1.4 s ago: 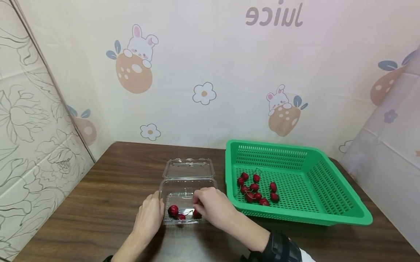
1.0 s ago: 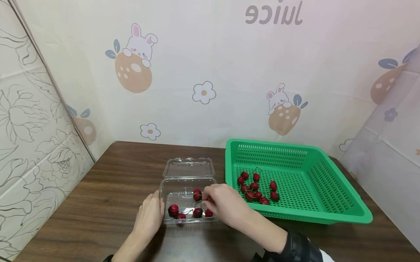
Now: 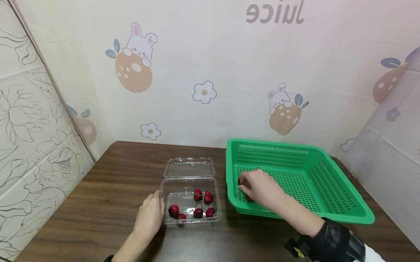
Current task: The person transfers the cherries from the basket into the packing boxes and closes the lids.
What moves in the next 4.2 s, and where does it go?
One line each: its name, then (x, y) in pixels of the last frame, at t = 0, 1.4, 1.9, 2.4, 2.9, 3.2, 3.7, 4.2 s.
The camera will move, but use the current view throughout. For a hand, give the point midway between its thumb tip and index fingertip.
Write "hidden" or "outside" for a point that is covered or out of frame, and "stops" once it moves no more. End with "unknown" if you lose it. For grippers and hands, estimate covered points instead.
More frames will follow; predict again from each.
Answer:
pair of red cherries: hidden hidden hidden hidden hidden (255, 192) (256, 187) (252, 183)
right hand: (246, 189) (253, 194) (252, 194) (254, 194) (256, 189) (259, 188) (262, 184) (261, 182)

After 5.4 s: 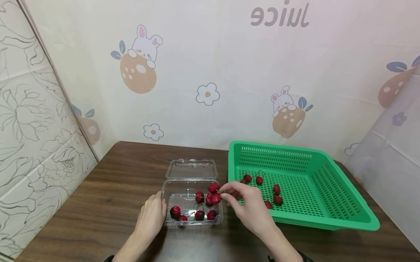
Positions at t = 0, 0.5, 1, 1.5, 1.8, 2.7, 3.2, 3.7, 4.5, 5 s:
pair of red cherries: (215, 193) (196, 197) (189, 197) (188, 200) (188, 202) stops
right hand: (227, 196) (207, 200) (200, 198) (200, 201) (199, 202) (200, 206) (203, 203) (211, 202) (241, 196) (256, 193)

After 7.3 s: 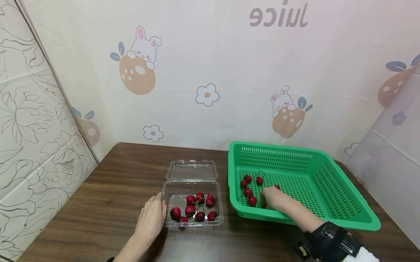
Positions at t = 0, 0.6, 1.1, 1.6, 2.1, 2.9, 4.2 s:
pair of red cherries: (259, 204) (259, 204) (258, 203) (257, 201) (256, 195) (254, 184) (214, 179)
right hand: (273, 209) (271, 209) (271, 207) (270, 203) (270, 199) (269, 187) (228, 182)

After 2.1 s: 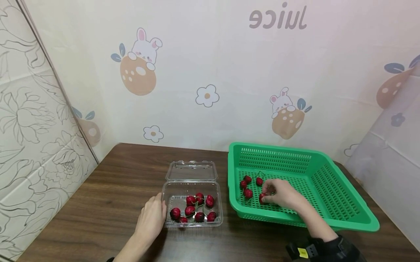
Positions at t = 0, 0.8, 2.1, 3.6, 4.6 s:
pair of red cherries: (255, 196) (254, 184) (214, 179) (186, 192) (178, 199)
right hand: (270, 199) (268, 188) (228, 183) (196, 194) (189, 203)

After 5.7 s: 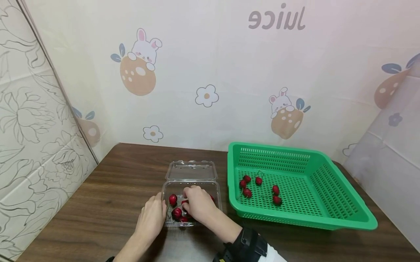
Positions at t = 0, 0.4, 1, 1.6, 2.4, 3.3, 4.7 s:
right hand: (190, 203) (193, 201) (205, 205) (227, 200) (256, 197) (280, 194) (279, 203)

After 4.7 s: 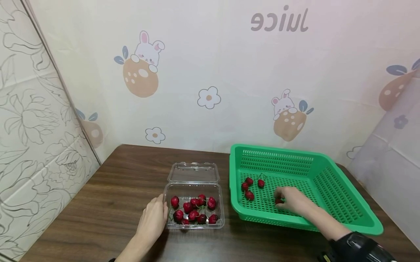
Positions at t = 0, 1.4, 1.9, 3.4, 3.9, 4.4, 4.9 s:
pair of red cherries: (280, 199) (281, 199) (282, 194) (276, 182) (268, 178) (252, 180) (233, 184)
right hand: (282, 206) (285, 206) (285, 199) (285, 184) (279, 179) (262, 182) (242, 187)

